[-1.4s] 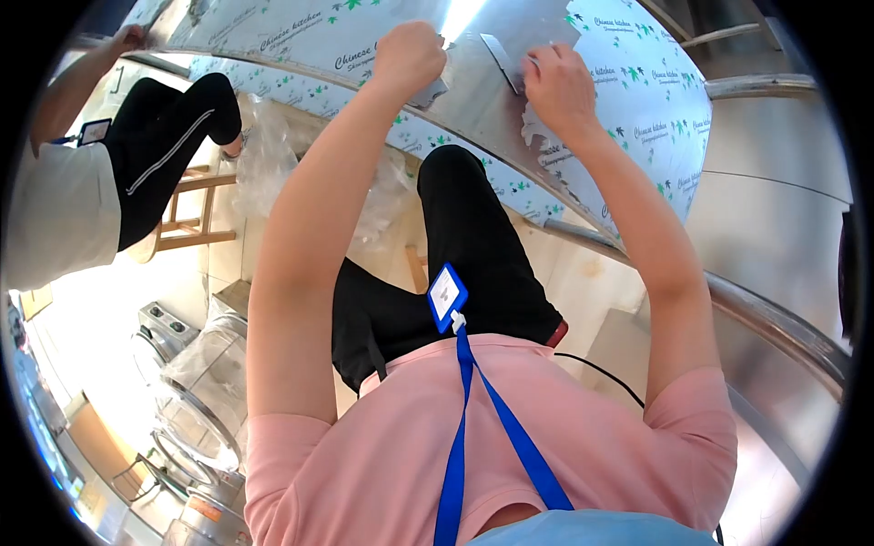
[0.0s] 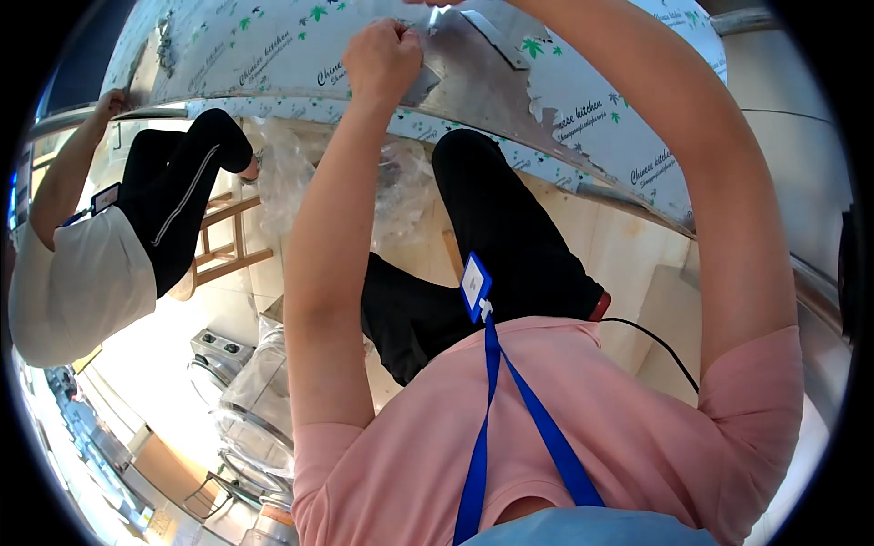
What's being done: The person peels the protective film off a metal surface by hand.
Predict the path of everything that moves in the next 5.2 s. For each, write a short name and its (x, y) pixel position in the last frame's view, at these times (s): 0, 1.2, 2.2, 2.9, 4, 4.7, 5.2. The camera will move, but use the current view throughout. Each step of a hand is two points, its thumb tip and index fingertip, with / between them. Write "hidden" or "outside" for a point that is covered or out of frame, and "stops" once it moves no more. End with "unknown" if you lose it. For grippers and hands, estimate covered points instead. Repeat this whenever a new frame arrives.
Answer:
leaf-printed protective film: (415, 71) (414, 57) (426, 56) (409, 64) (394, 69) (415, 61) (420, 64)
left hand: (410, 31)/(403, 37) (275, 167)/(273, 169) (273, 143)/(270, 151) (374, 25)/(376, 16) (350, 39)/(349, 36) (341, 85)/(348, 83) (366, 42)/(359, 33)
right hand: (407, 8)/(419, 4) (412, 19)/(425, 24) (413, 23)/(437, 22) (400, 31)/(426, 31) (366, 41)/(372, 41) (411, 35)/(417, 34) (427, 2)/(431, 8)

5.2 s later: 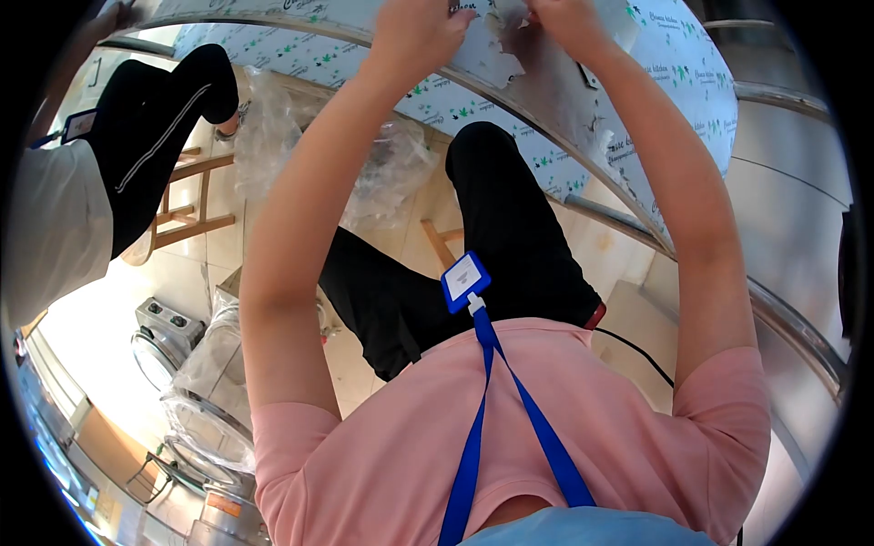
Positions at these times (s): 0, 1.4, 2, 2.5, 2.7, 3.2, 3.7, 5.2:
flat metal scraper blade: (587, 74) (587, 74) (587, 74) (587, 74) (587, 74) (587, 74) (587, 74) (597, 94)
leaf-printed protective film: (486, 48) (477, 35) (480, 40) (472, 38) (476, 35) (490, 39) (475, 39) (644, 154)
left hand: (463, 8)/outside outside outside outside (322, 13)/(318, 3) (287, 93)/(287, 86) (268, 91)/(262, 101) (534, 38)/(514, 24)
right hand: outside (514, 2)/(527, 3) (507, 11)/(516, 14) outside (500, 3)/(502, 2) (525, 19)/(530, 18) (483, 23)/(483, 17) (572, 102)/(583, 96)

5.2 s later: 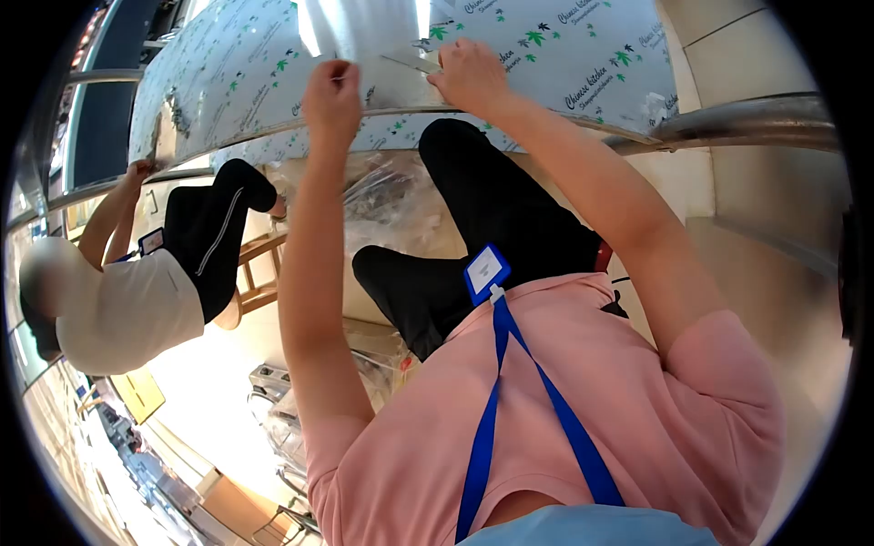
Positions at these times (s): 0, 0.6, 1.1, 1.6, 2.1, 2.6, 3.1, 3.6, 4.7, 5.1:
flat metal scraper blade: (412, 63) (390, 61) (498, 101) (514, 107) (516, 102) (487, 102) (481, 101) (475, 102) (468, 87) (459, 78)
left hand: (351, 65)/(343, 65) (365, 60)/(364, 60) (294, 159)/(281, 162) (478, 117)/(489, 101) (481, 116)/(490, 103) (457, 112)/(465, 97) (455, 110)/(463, 96) (450, 108)/(461, 91) (451, 97)/(454, 84) (433, 91)/(445, 76)
right hand: (434, 76)/(446, 63) (408, 72)/(414, 65) (523, 113)/(526, 109) (537, 127)/(529, 117) (534, 126)/(526, 112) (508, 116)/(504, 105) (505, 114)/(501, 102) (503, 111)/(496, 100) (498, 106)/(491, 101) (489, 99)/(484, 94)

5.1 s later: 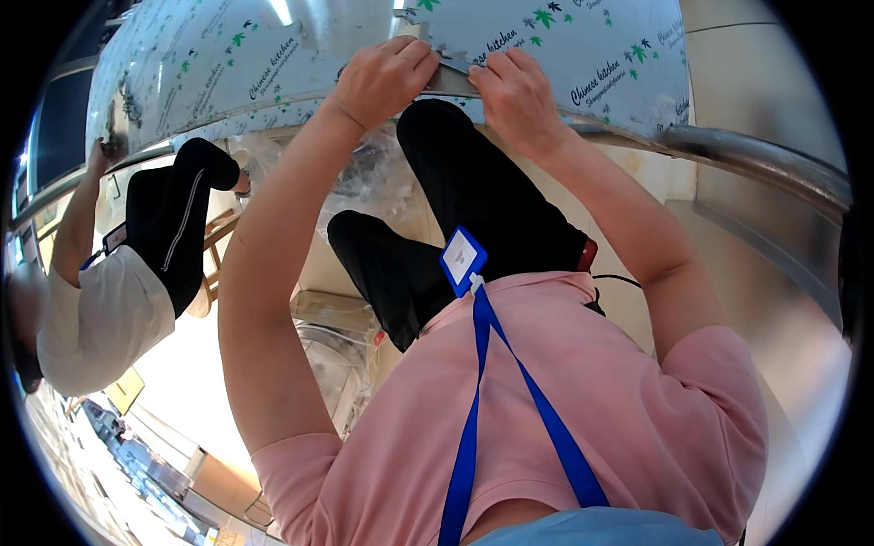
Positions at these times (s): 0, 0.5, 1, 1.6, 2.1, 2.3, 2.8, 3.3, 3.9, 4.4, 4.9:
flat metal scraper blade: (453, 64) (448, 55) (430, 59) (437, 61) (441, 54) (444, 54) (444, 53) (444, 49) (441, 41) (440, 35) (447, 46)
left hand: (415, 69)/(432, 53) (410, 61)/(424, 48) (391, 74)/(406, 53) (405, 68)/(414, 54) (411, 62)/(420, 45) (411, 61)/(417, 48) (417, 59)/(413, 57) (417, 55)/(410, 55) (413, 47)/(410, 42) (410, 41)/(409, 36) (412, 61)/(418, 48)
right hand: (483, 84)/(477, 78) (478, 76)/(474, 74) (454, 78)/(453, 74) (459, 74)/(455, 75) (461, 69)/(454, 69) (463, 69)/(454, 68) (464, 71)/(456, 69) (462, 65)/(452, 64) (458, 57)/(451, 58) (456, 53)/(450, 55) (470, 69)/(464, 67)

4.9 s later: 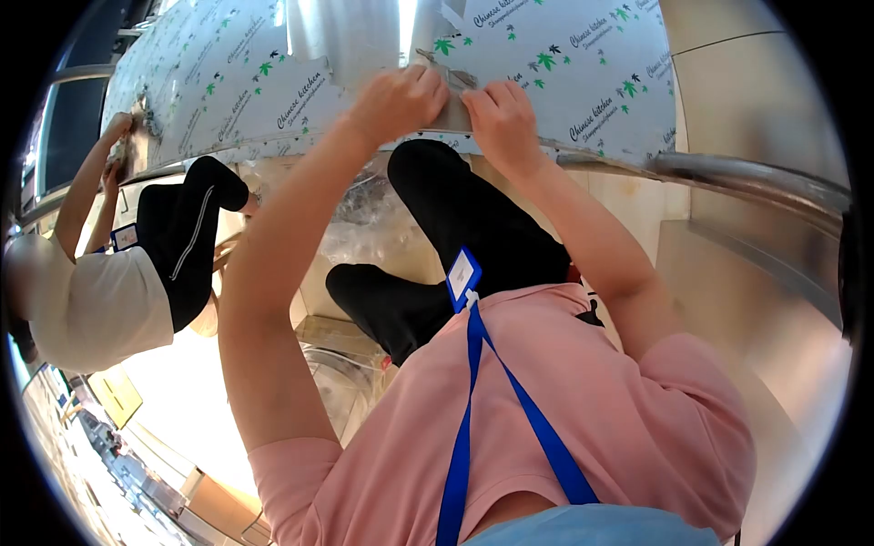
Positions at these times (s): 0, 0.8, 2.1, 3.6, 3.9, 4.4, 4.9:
flat metal scraper blade: (455, 86) (522, 145) (503, 129) (498, 119) (495, 116) (487, 105) (484, 99)
left hand: (424, 98)/(429, 88) (493, 150)/(506, 135) (474, 138)/(484, 128) (472, 123)/(469, 121) (470, 120)/(469, 115) (457, 110)/(466, 99) (455, 105)/(464, 94)
right hand: (475, 107)/(469, 105) (543, 163)/(538, 147) (522, 147)/(518, 138) (513, 139)/(513, 139) (510, 137)/(510, 136) (499, 128)/(500, 129) (497, 123)/(497, 125)

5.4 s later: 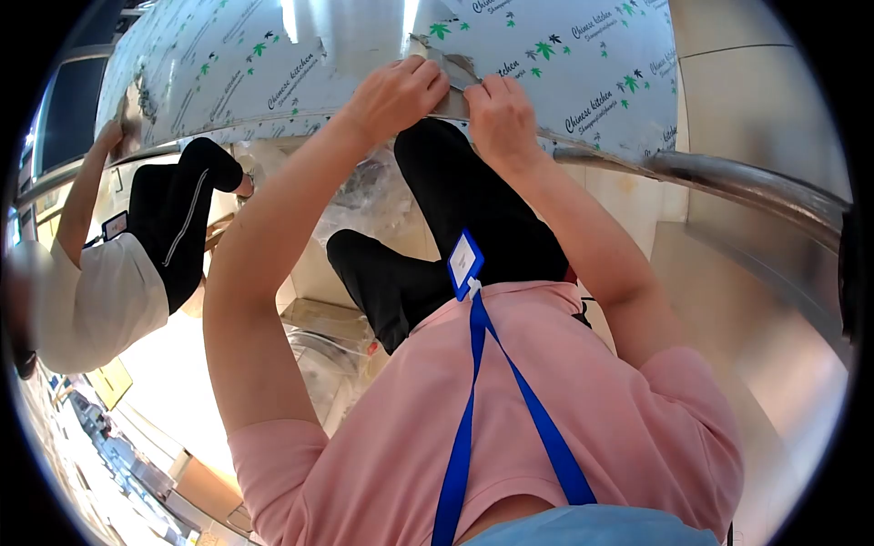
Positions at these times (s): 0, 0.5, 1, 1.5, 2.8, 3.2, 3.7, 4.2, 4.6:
flat metal scraper blade: (456, 85) (451, 88) (442, 69) (440, 57) hidden hidden hidden hidden hidden
leaf-printed protective film: (498, 61) (498, 61) (498, 61) (498, 61) (445, 30) (453, 19) (470, 45) stops
left hand: (426, 92)/(440, 76) (418, 93)/(423, 83) (414, 80)/(417, 72) (417, 61)/(413, 59) (418, 40)/(420, 33) (424, 25)/(427, 22) (446, 57)/(452, 52) stops
right hand: (474, 103)/(473, 102) (470, 101)/(472, 102) (461, 90)/(461, 88) (454, 76)/(454, 77) (434, 44)/(441, 35) (443, 21)/(453, 21) (453, 61)/(465, 51) (464, 55)/(470, 53) (468, 59)/(477, 53)

